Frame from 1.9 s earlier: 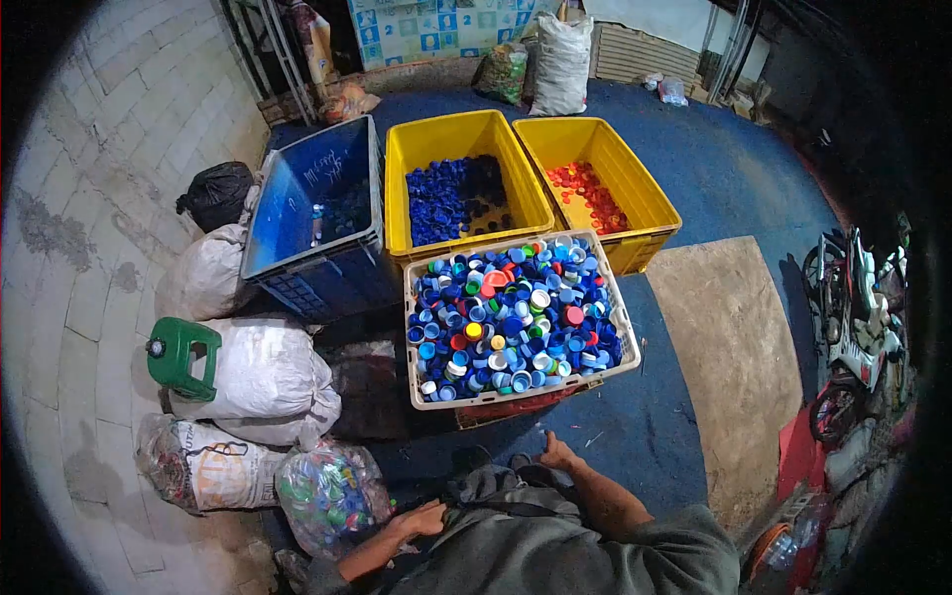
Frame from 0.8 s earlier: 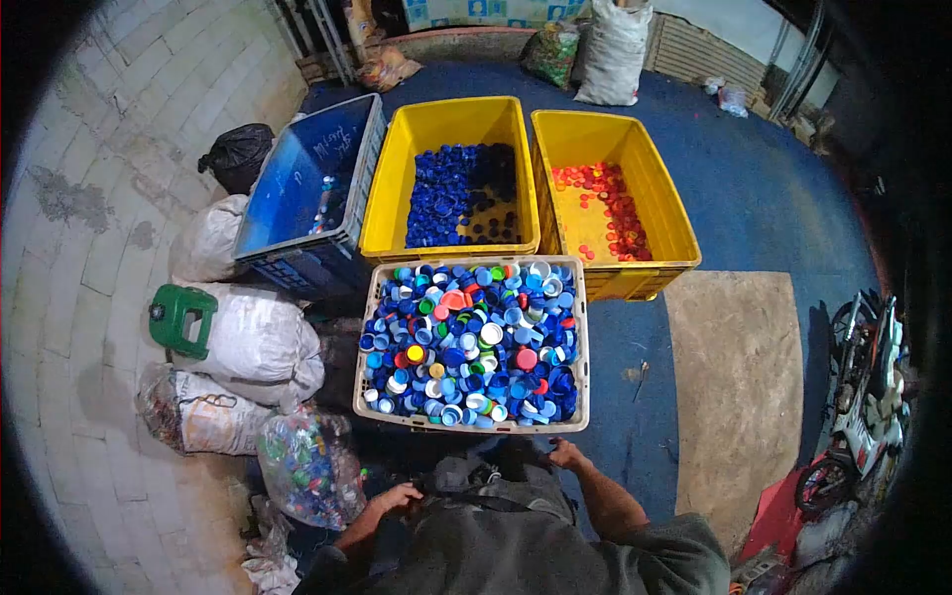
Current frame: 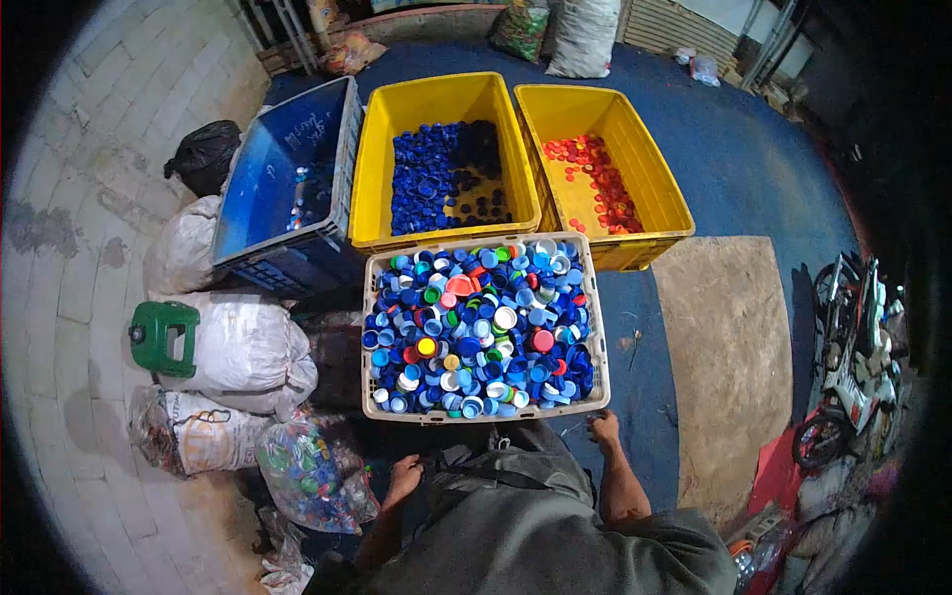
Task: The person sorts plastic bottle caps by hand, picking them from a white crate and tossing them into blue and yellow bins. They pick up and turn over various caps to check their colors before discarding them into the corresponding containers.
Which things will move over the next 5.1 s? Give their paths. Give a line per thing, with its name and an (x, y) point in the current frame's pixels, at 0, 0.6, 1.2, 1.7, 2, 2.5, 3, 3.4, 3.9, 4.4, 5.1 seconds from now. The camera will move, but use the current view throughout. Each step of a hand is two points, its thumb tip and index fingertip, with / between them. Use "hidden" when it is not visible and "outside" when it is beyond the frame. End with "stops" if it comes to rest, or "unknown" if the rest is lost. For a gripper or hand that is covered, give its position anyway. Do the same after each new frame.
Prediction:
pinkish-red bottle cap: (543, 341) (543, 341) (540, 338) (541, 334) (560, 329) (539, 350) hidden hidden hidden hidden (585, 340)
yellow bottle cap: (427, 347) (427, 347) (427, 347) (429, 341) (432, 338) (439, 333) (446, 328) (446, 328) (463, 330) (481, 331) (595, 321)
dark red bottle cap: (411, 354) (411, 354) (414, 356) (433, 346) (434, 337) (434, 336) (452, 340) hidden hidden hidden hidden
small orange-red bottle cap: hidden hidden hidden hidden hidden hidden (406, 354) (406, 354) (404, 355) (402, 355) (543, 301)
left hand: (422, 465)/(418, 456) (445, 420)/(445, 420) (431, 361)/(410, 340) (438, 350)/(421, 342) (431, 341)/(426, 330) (456, 345)/(424, 322) (443, 337)/(456, 330) (391, 370)/(390, 361) (400, 359)/(387, 359) (408, 352)/(397, 345) (536, 297)/(543, 280)
right hand: (588, 417)/(594, 411) (544, 348)/(560, 334) (535, 347)/(545, 330) (537, 344)/(549, 327) (566, 325)/(563, 314) (544, 326)/(531, 326) (473, 357)/(476, 330) (486, 348)/(484, 333) (449, 338)/(436, 323) (479, 332)/(486, 312) (590, 343)/(596, 308)

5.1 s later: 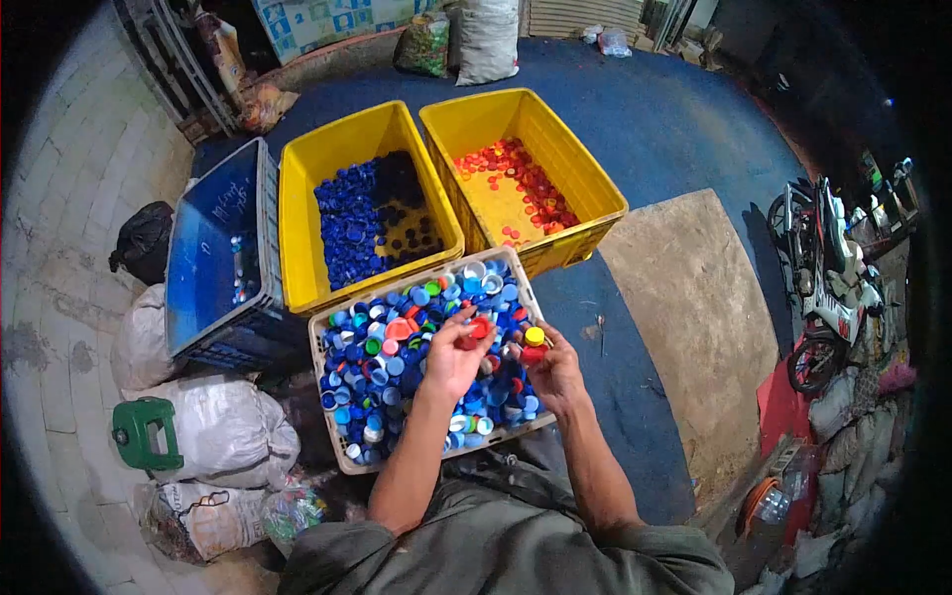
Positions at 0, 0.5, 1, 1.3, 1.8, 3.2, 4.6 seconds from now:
pinkish-red bottle cap: (533, 354) (556, 203) hidden hidden hidden hidden hidden
small orange-red bottle cap: (476, 330) (527, 199) hidden hidden hidden hidden hidden
left hand: (468, 328)/(473, 308) (518, 199)/(524, 198) (411, 284)/(421, 284) (390, 371)/(401, 383) (456, 409)/(446, 393) (424, 384)/(392, 363) (390, 386)/(396, 377)
right hand: (534, 359)/(534, 322) (550, 212)/(552, 209) (553, 278)/(551, 266) (545, 333)/(545, 322) (519, 394)/(513, 377) (492, 375)/(495, 368) (472, 355)/(468, 343)

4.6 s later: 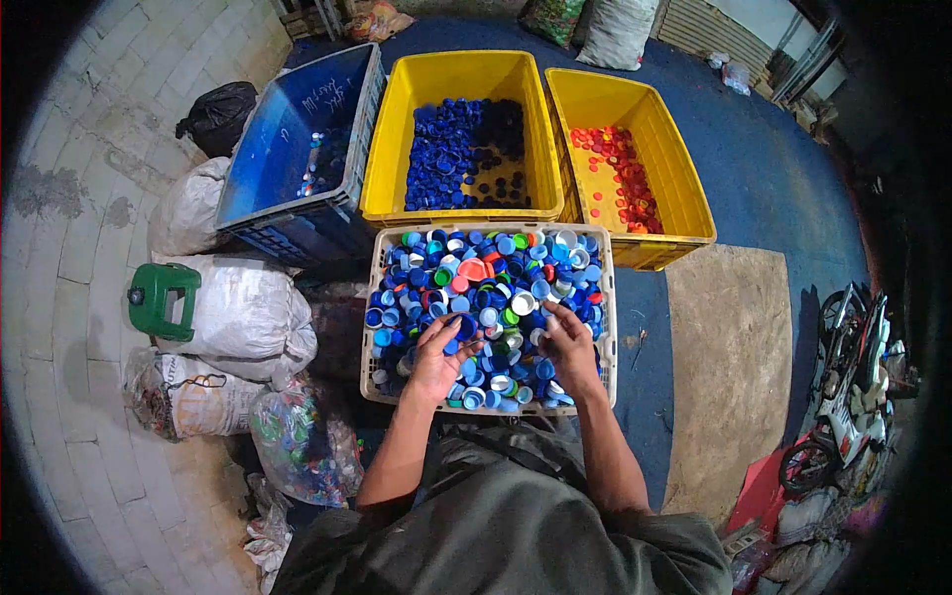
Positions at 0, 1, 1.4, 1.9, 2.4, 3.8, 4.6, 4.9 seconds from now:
white bottle cap: (522, 303) (522, 303) (522, 303) (522, 303) (521, 306) (574, 339) hidden hidden
light blue bottle cap: (460, 305) (460, 305) (460, 305) (460, 305) (453, 305) (480, 320) (464, 342) (474, 346)
left hand: (455, 324)/(463, 317) (439, 177)/(469, 184) (435, 248)/(430, 240) (463, 321)/(451, 291) (464, 312)/(453, 294) (484, 324)/(480, 309) (456, 338)/(462, 319) (469, 348)/(471, 325)
right hand: (549, 321)/(544, 307) (514, 190)/(508, 186) (563, 246)/(564, 229) (547, 333)/(547, 303) (534, 322)/(525, 284) (572, 333)/(567, 318) (513, 329)/(526, 314) (515, 330)/(526, 315)

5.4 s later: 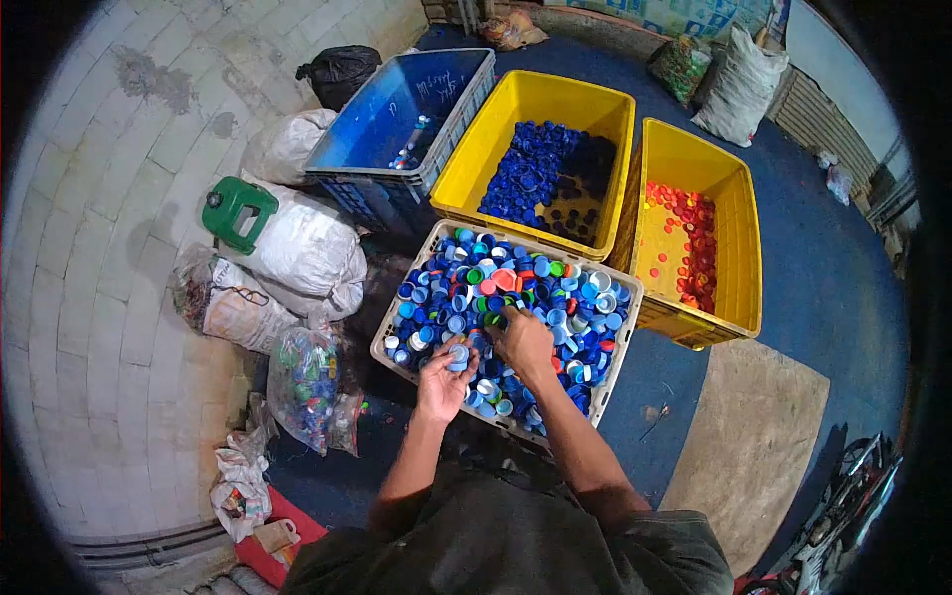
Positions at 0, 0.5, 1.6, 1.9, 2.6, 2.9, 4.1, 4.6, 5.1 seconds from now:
white bottle cap: hidden hidden (408, 218) (382, 145) hidden hidden hidden hidden hidden
light blue bottle cap: (458, 357) (453, 358) (370, 211) (355, 144) hidden hidden hidden hidden hidden
green bottle cap: (494, 320) (491, 315) (399, 208) (369, 135) hidden hidden hidden hidden hidden
left hand: (451, 356)/(459, 340) (444, 355)/(453, 339) (361, 218)/(372, 202) (349, 149)/(357, 144) (365, 233)/(380, 222) (408, 289)/(411, 275) (481, 311)/(483, 288) (494, 301)/(498, 287) (454, 295)/(460, 288)
right hand: (491, 331)/(507, 317) (490, 324)/(503, 308) (411, 216)/(407, 207) (385, 149)/(379, 144) (429, 305)/(441, 283) (489, 344)/(498, 324) (498, 339)/(509, 318) (504, 358)/(513, 340) (533, 322)/(531, 290)

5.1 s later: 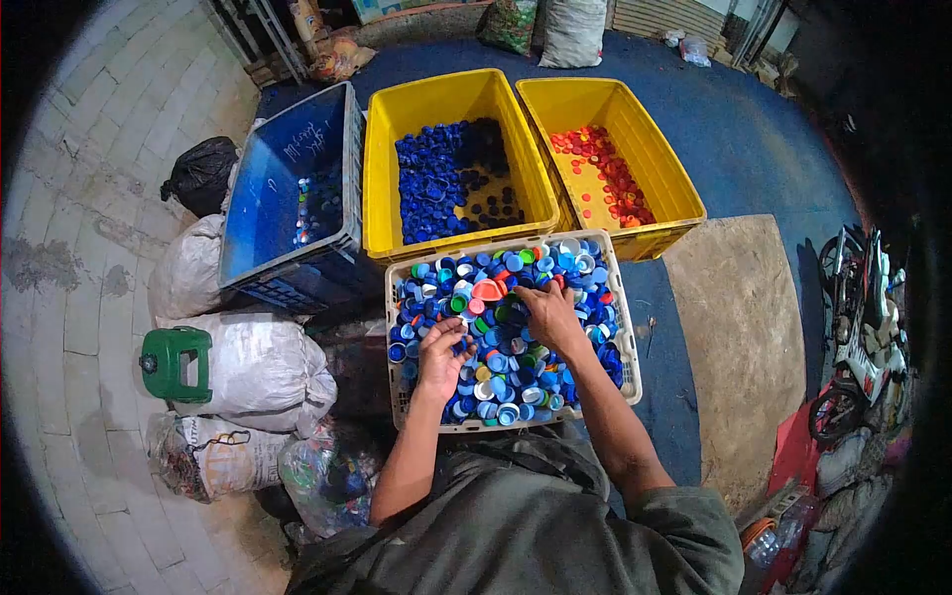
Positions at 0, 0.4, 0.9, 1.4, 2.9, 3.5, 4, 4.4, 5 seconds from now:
large salmon-pink cap: (486, 290) (486, 290) (486, 290) (486, 290) (486, 290) (486, 290) (486, 290) (481, 290) (515, 267)
dark blue bottle cap: (460, 344) (467, 335) (477, 325) (486, 315) hidden hidden hidden hidden hidden
small pink bottle cap: (476, 306) (476, 306) (476, 306) (476, 306) (476, 306) (476, 306) (461, 301) (424, 339) hidden
left hand: (459, 332)/(458, 322) (506, 328)/(487, 314) (526, 317)/(504, 301) (477, 302)/(496, 299) (468, 338)/(460, 328) (474, 314)/(478, 286) (466, 305)/(461, 291) (415, 325)/(434, 319) (465, 309)/(462, 305)
right hand: (538, 315)/(521, 288) (546, 318)/(546, 281) (564, 361)/(580, 326) (554, 333)/(543, 324) (573, 357)/(572, 346) (553, 365)/(551, 355) (541, 349)/(539, 340) (490, 303)/(485, 287) (518, 270)/(519, 261)

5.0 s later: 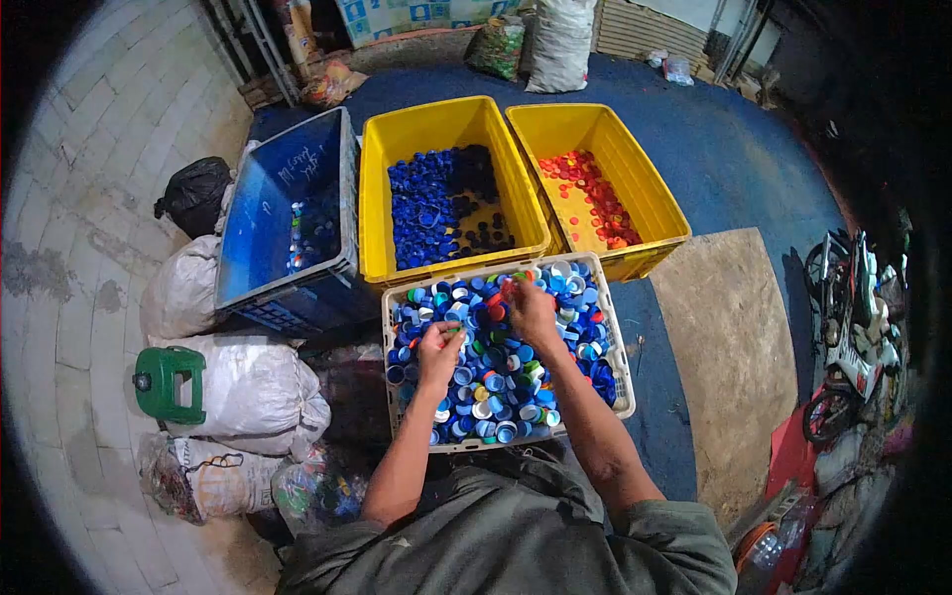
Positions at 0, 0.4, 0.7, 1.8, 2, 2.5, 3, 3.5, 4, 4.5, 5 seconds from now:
large salmon-pink cap: (509, 290) (574, 343) (606, 367) (564, 364) (560, 367) (563, 363) (599, 360) (599, 360) (599, 360) (599, 360) hidden
small pink bottle cap: hidden hidden hidden (488, 374) (489, 374) (491, 370) (539, 351) (522, 336) (507, 355) (538, 339) (583, 280)
orange-red bottle cap: (495, 311) (498, 310) (495, 307) (499, 358) (500, 359) (503, 355) (552, 336) (532, 321) (517, 340) (549, 324) (591, 269)
red bottle cap: (568, 359) (568, 359) (568, 359) (568, 359) (568, 359) (568, 359) (568, 359) (568, 359) (560, 359) (605, 334) (625, 288)
left hand: (463, 331)/(459, 327) (496, 312)/(501, 293) (493, 308)/(493, 298) (495, 352)/(499, 351) (497, 352)/(502, 352) (497, 349)/(504, 347) (541, 328)/(556, 323) (525, 312)/(533, 311) (507, 333)/(517, 331) (537, 316)/(551, 310) (581, 256)/(589, 257)
right hand: (513, 292)/(514, 284) (578, 344)/(577, 331) (603, 367)/(603, 359) (568, 378)/(563, 364) (563, 382)/(560, 366) (564, 379)/(561, 359) (593, 363)/(606, 345) (579, 365)/(587, 356) (567, 359)/(568, 351) (606, 337)/(597, 323) (622, 291)/(623, 279)

